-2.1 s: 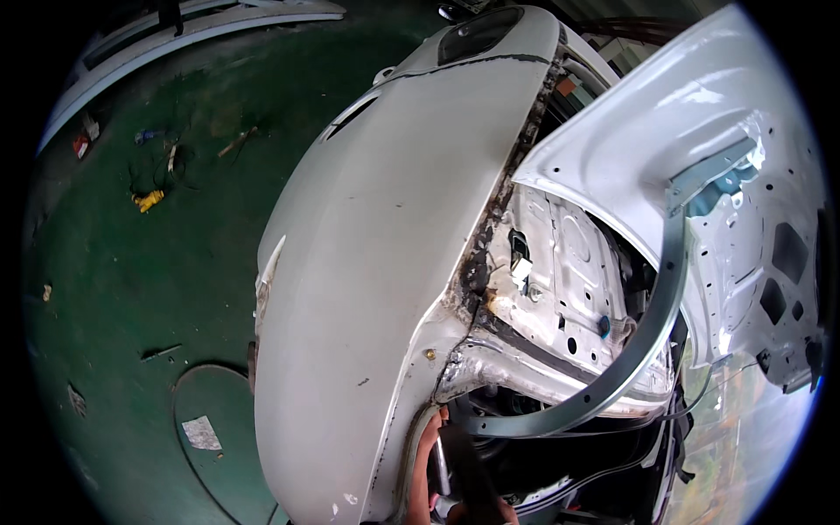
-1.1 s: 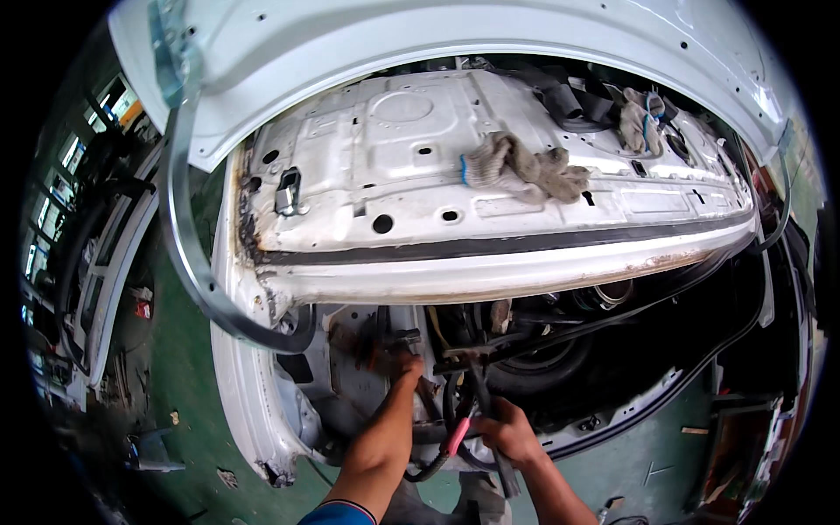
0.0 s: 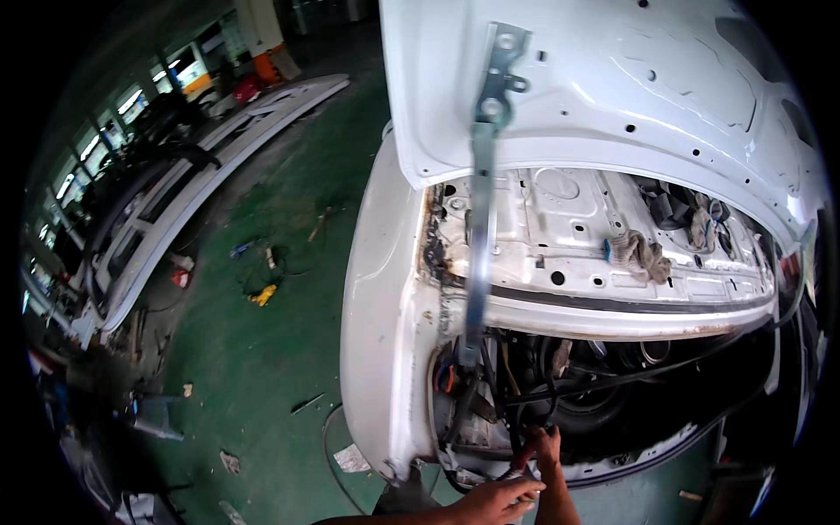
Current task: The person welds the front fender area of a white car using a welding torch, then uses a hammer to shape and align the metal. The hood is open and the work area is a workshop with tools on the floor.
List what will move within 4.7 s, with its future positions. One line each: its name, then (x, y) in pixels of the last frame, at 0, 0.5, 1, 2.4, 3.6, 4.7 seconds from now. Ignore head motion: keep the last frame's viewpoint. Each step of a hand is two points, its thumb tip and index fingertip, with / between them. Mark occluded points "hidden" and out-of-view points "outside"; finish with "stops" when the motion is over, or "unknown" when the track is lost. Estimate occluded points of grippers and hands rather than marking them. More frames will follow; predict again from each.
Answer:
welding torch with metal nozzle: (556, 398) (580, 445) (518, 462) (460, 386) (469, 383) (468, 385)
left hand: (530, 505)/(542, 489) outside/(476, 518) outside (458, 453)/(437, 434) (465, 446)/(450, 432) (454, 456)/(450, 433)
right hand: (536, 427)/(538, 424) (524, 485)/(538, 472) outside (407, 494)/(435, 488) (417, 494)/(432, 482) (413, 497)/(431, 490)

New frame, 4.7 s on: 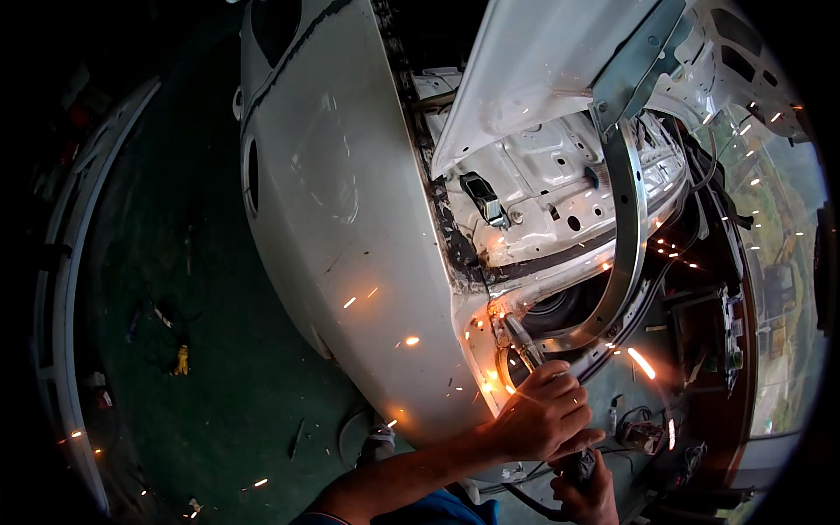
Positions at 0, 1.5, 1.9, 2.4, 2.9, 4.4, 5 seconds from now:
left hand: (600, 432)/(579, 419) (596, 421)/(585, 409) (599, 439)/(600, 409) (602, 441)/(602, 404) stops
right hand: (557, 477)/(564, 462) (566, 473)/(574, 461) (569, 479)/(574, 460) (572, 480)/(574, 458) (571, 481)/(581, 458) stops

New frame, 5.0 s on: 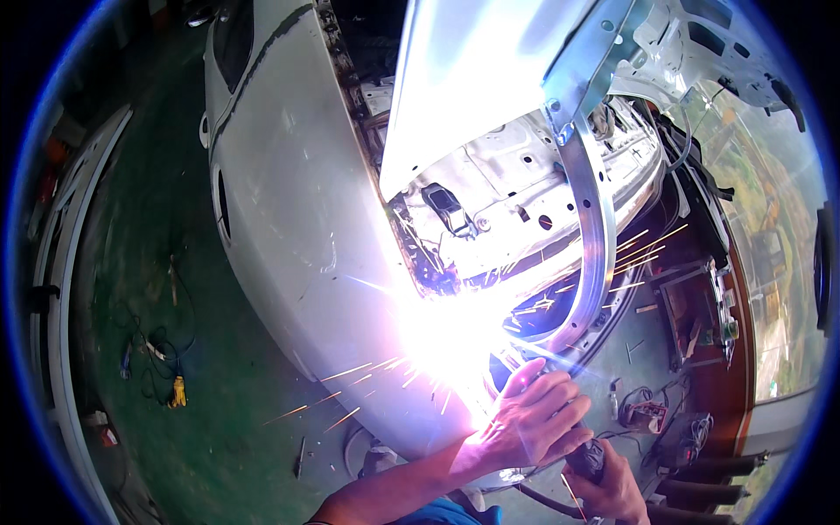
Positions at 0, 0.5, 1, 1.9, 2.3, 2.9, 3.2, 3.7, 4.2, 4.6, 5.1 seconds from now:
welding torch with metal nozzle: (520, 364) (519, 364) (516, 362) (521, 365) (517, 363) (511, 360) (510, 358) (497, 370) (494, 368) (499, 363) (505, 358)
left hand: (587, 428)/(587, 400) (589, 433)/(591, 401) (589, 427)/(587, 397) (589, 429)/(587, 400) (589, 429)/(582, 407) (584, 412)/(572, 402) (583, 408)/(570, 403) (577, 413)/(561, 414) (574, 408)/(559, 410) (581, 407)/(555, 419) (577, 401)/(556, 415)
right hand: (571, 475)/(576, 460) (570, 483)/(578, 460) (573, 473)/(572, 459) (567, 484)/(578, 460) (558, 477)/(569, 453) (551, 467)/(562, 443) (547, 463)/(557, 439) (533, 464)/(545, 438) (525, 456)/(536, 430) stops

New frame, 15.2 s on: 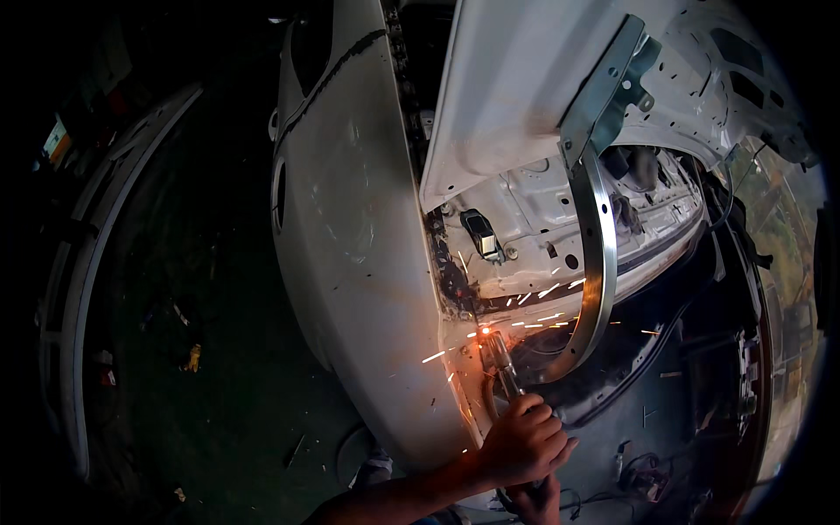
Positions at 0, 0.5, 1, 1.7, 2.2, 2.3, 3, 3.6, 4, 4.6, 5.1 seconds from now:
right hand: (507, 485)/(527, 452) (508, 486)/(526, 457) (507, 483)/(525, 457) (510, 487)/(526, 460) (508, 484)/(523, 460) (508, 484)/(524, 458) (508, 487)/(526, 460) (508, 487)/(528, 460) (507, 485)/(554, 442) (506, 483)/(546, 443) (510, 486)/(539, 448)

